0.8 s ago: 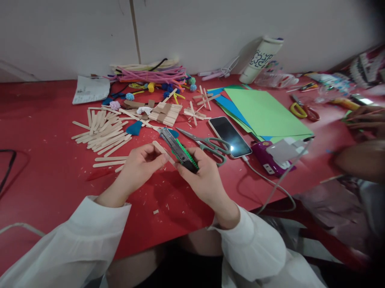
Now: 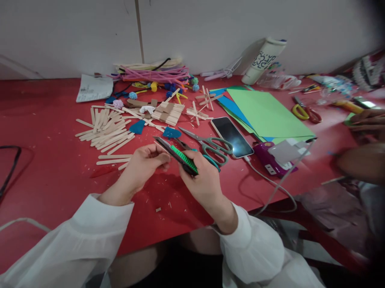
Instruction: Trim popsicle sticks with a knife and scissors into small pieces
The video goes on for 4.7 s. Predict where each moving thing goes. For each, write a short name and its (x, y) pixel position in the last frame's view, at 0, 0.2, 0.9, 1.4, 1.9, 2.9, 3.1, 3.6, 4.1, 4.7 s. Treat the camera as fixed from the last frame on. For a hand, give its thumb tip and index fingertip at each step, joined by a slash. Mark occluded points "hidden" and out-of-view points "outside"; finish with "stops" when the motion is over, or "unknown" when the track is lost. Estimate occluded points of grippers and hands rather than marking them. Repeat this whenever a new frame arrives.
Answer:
green and black utility knife: (177, 156) (177, 158) (181, 150) (185, 149) (184, 150) (183, 171) (180, 173) (185, 173) (180, 172) (180, 178)
wooden popsicle stick: (165, 151) (164, 153) (166, 150) (168, 153) (167, 156) (161, 156) (160, 157) (159, 159) stops
left hand: (172, 156)/(167, 159) (171, 157)/(166, 161) (169, 158)/(167, 160) (163, 156)/(161, 161) (161, 145)/(159, 154) (160, 148)/(159, 157) stops
right hand: (183, 164)/(180, 157) (184, 165)/(178, 158) (181, 164)/(181, 156) (180, 162)/(183, 155) (180, 163)/(184, 152) (188, 180)/(181, 165) (186, 181)/(180, 165) (192, 181)/(187, 168) (189, 182)/(182, 168) (185, 187)/(181, 169)

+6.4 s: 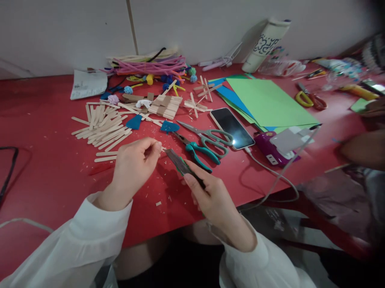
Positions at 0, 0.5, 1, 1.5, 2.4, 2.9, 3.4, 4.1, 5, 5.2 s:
green and black utility knife: (184, 168) (186, 170) (190, 167) (188, 162) (192, 164) (183, 165) (183, 167) stops
wooden popsicle stick: (162, 149) (168, 152) (171, 151) (172, 137) (173, 138) (163, 140) (163, 145) (164, 152) stops
left hand: (160, 145)/(160, 152) (157, 155)/(154, 163) (160, 154)/(157, 162) (165, 152)/(162, 158) (166, 151)/(162, 157) (166, 153)/(164, 159) (161, 144)/(163, 148) (163, 145)/(162, 153) stops
right hand: (188, 176)/(182, 161) (190, 177)/(185, 161) (193, 172)/(187, 161) (192, 169)/(186, 156) (196, 172)/(189, 154) (189, 174)/(184, 155) (190, 176)/(183, 159) (190, 181)/(182, 161) stops

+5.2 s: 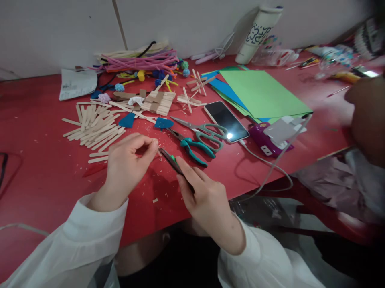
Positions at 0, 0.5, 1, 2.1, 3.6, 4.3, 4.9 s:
green and black utility knife: (177, 166) (178, 165) (181, 167) (189, 160) (180, 166) (178, 141) (175, 144)
wooden popsicle stick: (158, 150) (158, 150) (159, 148) (167, 139) (165, 142) (165, 152) (168, 154)
left hand: (154, 143)/(154, 151) (155, 143)/(155, 149) (154, 143)/(155, 148) (155, 141)/(153, 142) (160, 158)/(161, 158) (169, 160)/(167, 164) (167, 155)/(164, 157)
right hand: (183, 176)/(178, 157) (185, 177)/(178, 158) (184, 178)/(177, 159) (192, 169)/(187, 151) (187, 174)/(179, 158) (172, 155)/(178, 148) (171, 158)/(173, 151)

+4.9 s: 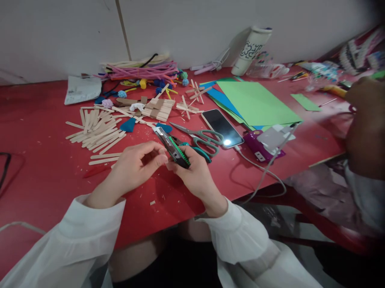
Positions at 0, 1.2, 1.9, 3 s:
green and black utility knife: (173, 148) (175, 170) (177, 175) (175, 173)
wooden popsicle stick: (166, 158) (157, 156) stops
left hand: (165, 159)/(162, 160) (156, 147)/(155, 156) (156, 149)/(155, 158) (159, 150)/(158, 157)
right hand: (169, 161)/(171, 155) (184, 181)/(174, 162) (182, 185)/(175, 164) (181, 185)/(174, 163)

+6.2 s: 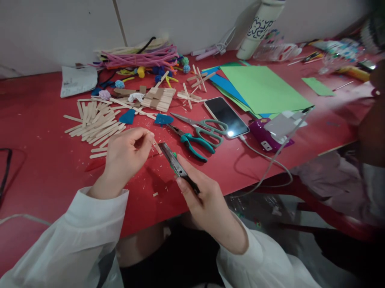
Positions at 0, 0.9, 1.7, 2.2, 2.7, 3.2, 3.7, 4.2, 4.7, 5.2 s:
green and black utility knife: hidden (177, 165) (179, 166) (171, 144) (165, 150) stops
wooden popsicle stick: (156, 145) (158, 147) (155, 145) (142, 139) (141, 101) (124, 102) (132, 105) (122, 107) (112, 108) (113, 107)
gray and teal scissors: (200, 126) (200, 126) (200, 126) (200, 126) (200, 126) (193, 125) (194, 123) (166, 115) (163, 122) (162, 124)
left hand: (151, 135)/(153, 142) (154, 138)/(157, 146) (148, 133)/(150, 141) (135, 121)/(137, 132) (135, 94)/(140, 107) (132, 107)/(135, 118) (132, 116)/(135, 123) (119, 114)/(125, 121) (109, 112)/(117, 119) (106, 113)/(112, 117)

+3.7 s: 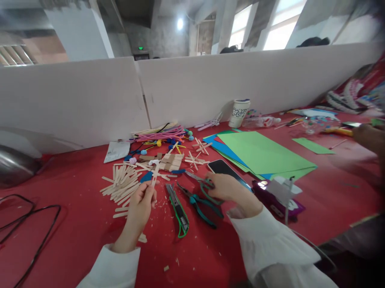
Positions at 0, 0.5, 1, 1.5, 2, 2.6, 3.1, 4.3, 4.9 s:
wooden popsicle stick: (155, 176) (148, 177) (143, 180) (144, 179) (145, 176) (140, 175) (141, 174) (150, 176) (150, 177)
gray and teal scissors: (203, 183) (178, 181) (176, 186) (176, 188) (176, 187) (177, 186) (176, 186) (184, 188) (185, 187)
left hand: (154, 184)/(156, 188) (146, 183)/(149, 187) (140, 183)/(144, 187) (139, 183)/(141, 185) (140, 183)/(142, 185) (136, 183)/(141, 183) (137, 182)/(141, 185) (148, 183)/(150, 184) (146, 184)/(151, 184)
right hand: (214, 191)/(207, 183) (189, 193)/(180, 173) (183, 194)/(175, 180) (184, 194)/(174, 183) (185, 197)/(176, 183) (184, 193)/(174, 181) (184, 193)/(175, 182) (193, 195)/(181, 181) (193, 193)/(181, 181)

